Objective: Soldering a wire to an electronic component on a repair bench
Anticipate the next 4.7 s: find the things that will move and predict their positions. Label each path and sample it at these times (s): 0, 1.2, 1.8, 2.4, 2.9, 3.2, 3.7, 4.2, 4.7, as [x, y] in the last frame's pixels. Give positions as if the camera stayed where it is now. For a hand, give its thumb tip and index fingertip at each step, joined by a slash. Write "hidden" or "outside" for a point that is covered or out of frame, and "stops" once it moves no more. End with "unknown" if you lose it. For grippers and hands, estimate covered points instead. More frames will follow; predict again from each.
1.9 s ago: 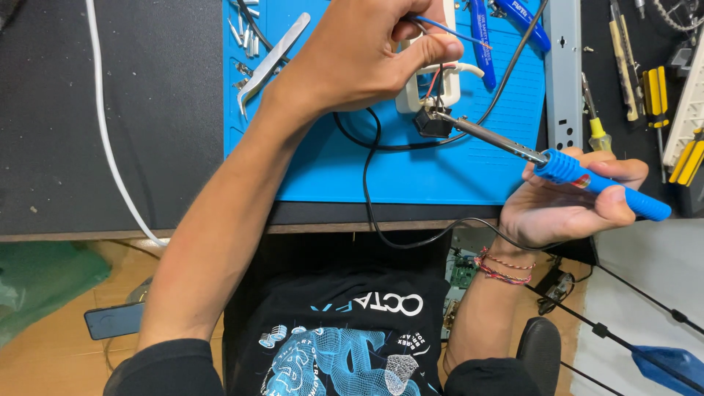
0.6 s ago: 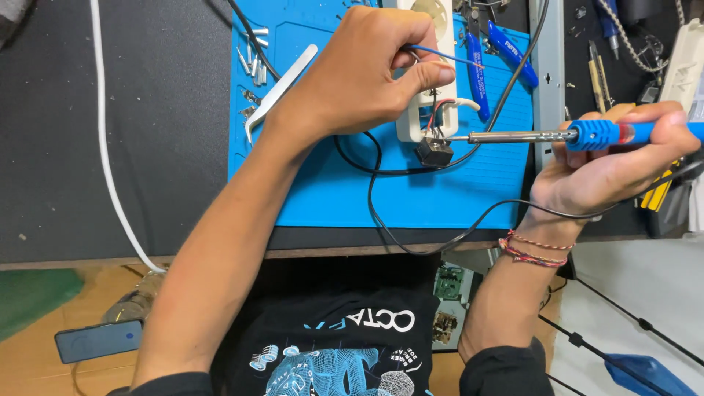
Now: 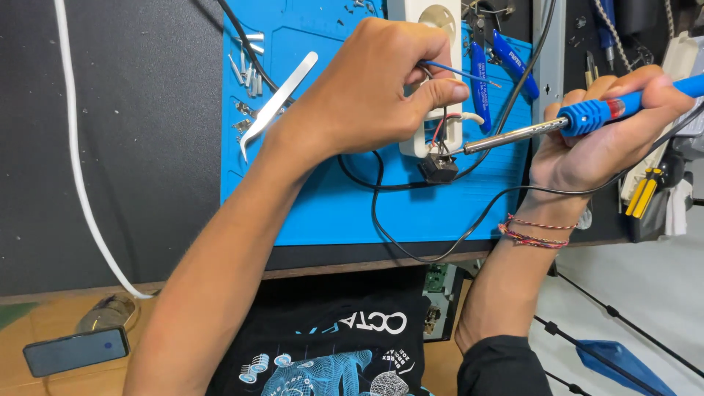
blue-handled soldering iron: [581, 119] [572, 113] [573, 114] [576, 114] [606, 176] [607, 189] [600, 188] [608, 191] [594, 199]
left hand: [466, 86]/[419, 95] [464, 88]/[422, 94] [465, 89]/[419, 95] [464, 89]/[419, 95] [461, 87]/[407, 92] [458, 86]/[405, 92] [461, 89]/[410, 94] stops
right hand: [662, 88]/[615, 104] [650, 74]/[599, 97] [651, 78]/[603, 96] [657, 79]/[606, 98] outside/[658, 169] outside/[668, 194] outside/[665, 188] outside/[671, 196] outside/[660, 211]

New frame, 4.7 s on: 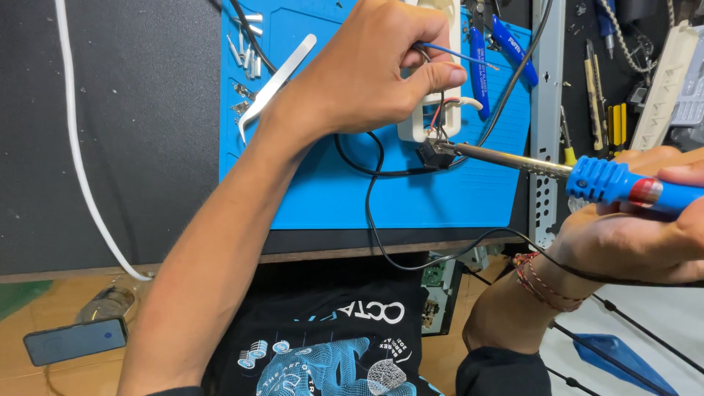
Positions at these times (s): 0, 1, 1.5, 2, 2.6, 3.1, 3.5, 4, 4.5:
blue-handled soldering iron: [592, 179] [587, 185] [604, 193] [572, 169] [569, 179] [579, 179] [615, 165] [590, 178] [572, 181]
black cable with blue and brown wire ends: [424, 48] [424, 48] [425, 49] [429, 56] [438, 60] [450, 57] [449, 43] [459, 55] [453, 60]
left hand: [462, 70]/[410, 74] [463, 70]/[416, 79] [465, 71]/[422, 80] [474, 80]/[428, 90] [480, 82]/[447, 86] [492, 81]/[464, 82] [503, 81]/[490, 69] [490, 83]/[480, 84] [479, 83]/[471, 86]
right hand: outside/[657, 190] [703, 209]/[655, 202] outside/[667, 206] [648, 189]/[604, 164] [637, 197]/[599, 184] [646, 199]/[603, 185] [666, 219]/[642, 187] [648, 223]/[620, 189] [623, 204]/[595, 192]

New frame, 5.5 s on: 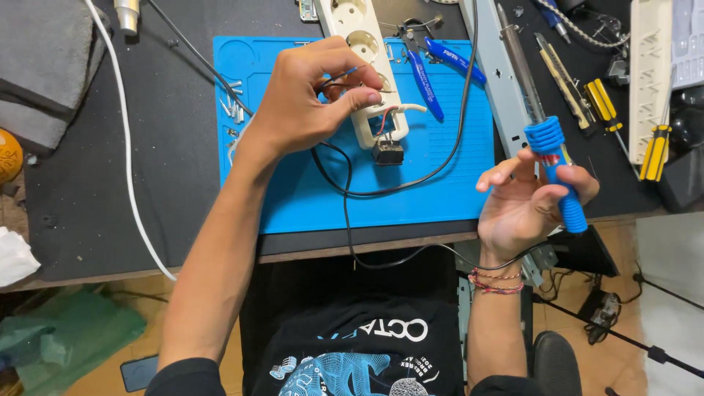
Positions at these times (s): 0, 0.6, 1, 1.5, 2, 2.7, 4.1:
blue-handled soldering iron: [542, 132] [537, 37] outside outside outside [460, 2] [448, 7]
blue wire cutters: [430, 62] [430, 62] [430, 62] [443, 62] [442, 87] [429, 89] [433, 95]
black cable with blue and brown wire ends: [330, 84] [346, 68] [356, 67] [344, 64] [339, 59] [363, 67] [364, 70]
left hand: [382, 92]/[376, 89] [384, 66]/[372, 73] [393, 65]/[380, 73] [382, 54]/[375, 63] [370, 42]/[366, 53] [397, 61]/[388, 71] [398, 67]/[390, 76]
right hand: [557, 192]/[557, 174] [453, 104]/[483, 104] [420, 97]/[454, 74] [442, 82]/[471, 68] [429, 70]/[470, 72] [414, 71]/[448, 86] [415, 63]/[437, 83]

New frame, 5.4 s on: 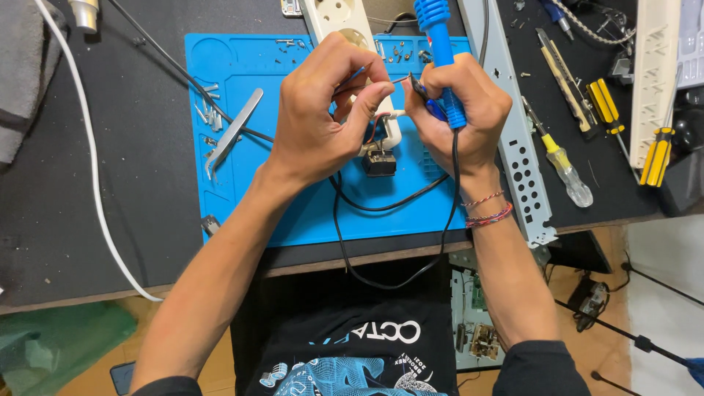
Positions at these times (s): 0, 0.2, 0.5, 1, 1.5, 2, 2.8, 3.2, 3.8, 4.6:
blue-handled soldering iron: [433, 20] [434, 19] [436, 21] [437, 20] [434, 18] [466, 11] [492, 2] [634, 74] [546, 126] [461, 142]
blue wire cutters: [429, 101] [430, 101] [430, 102] [431, 103] [429, 102] [438, 109] [412, 90] [419, 101] stops
black cable with blue and brown wire ends: [350, 84] [350, 84] [349, 83] [350, 86] [349, 86] [339, 80] [335, 80] [323, 71] [305, 123] [305, 123]
green circuit board: [290, 7] [290, 7] [290, 7] [290, 7] [290, 7] [290, 7] [290, 7] [290, 7] [290, 7] outside
left hand: [388, 79]/[377, 91] [388, 80]/[378, 91] [388, 81]/[380, 89] [389, 81]/[378, 91] [389, 80]/[378, 92] [380, 73]/[371, 85] [378, 63]/[370, 70] [374, 65]/[366, 29] [126, 31]/outside outside
right hand: [407, 77]/[428, 97] [406, 78]/[429, 98] [403, 79]/[430, 99] [406, 79]/[429, 98] [405, 79]/[429, 98] [413, 79]/[441, 96] [448, 86]/[455, 92] [623, 168]/[613, 136] [587, 189]/[583, 164] [510, 205]/[503, 174]

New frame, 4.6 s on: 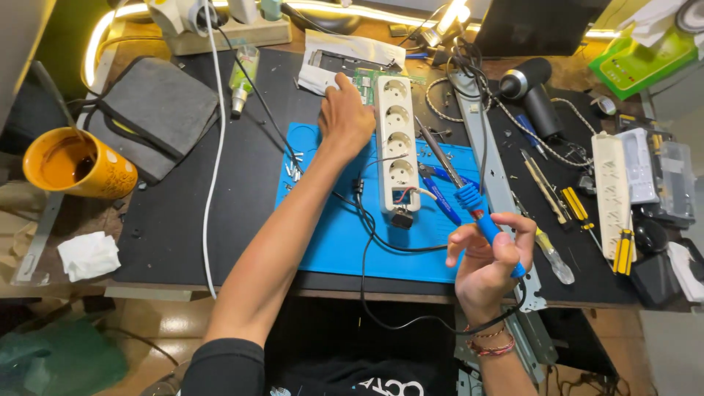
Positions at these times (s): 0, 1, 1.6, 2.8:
blue-handled soldering iron: [469, 196] [482, 217] [468, 188] [427, 156]
green circuit board: [363, 88] [312, 73] [355, 74] [332, 94]
left hand: [370, 108]/[345, 84] [308, 96]/[298, 94] [324, 71]/[327, 62] [311, 84]/[314, 80]
right hand: [499, 235]/[495, 219] [520, 247]/[520, 241] [508, 211]/[502, 209] [470, 161]/[452, 167]

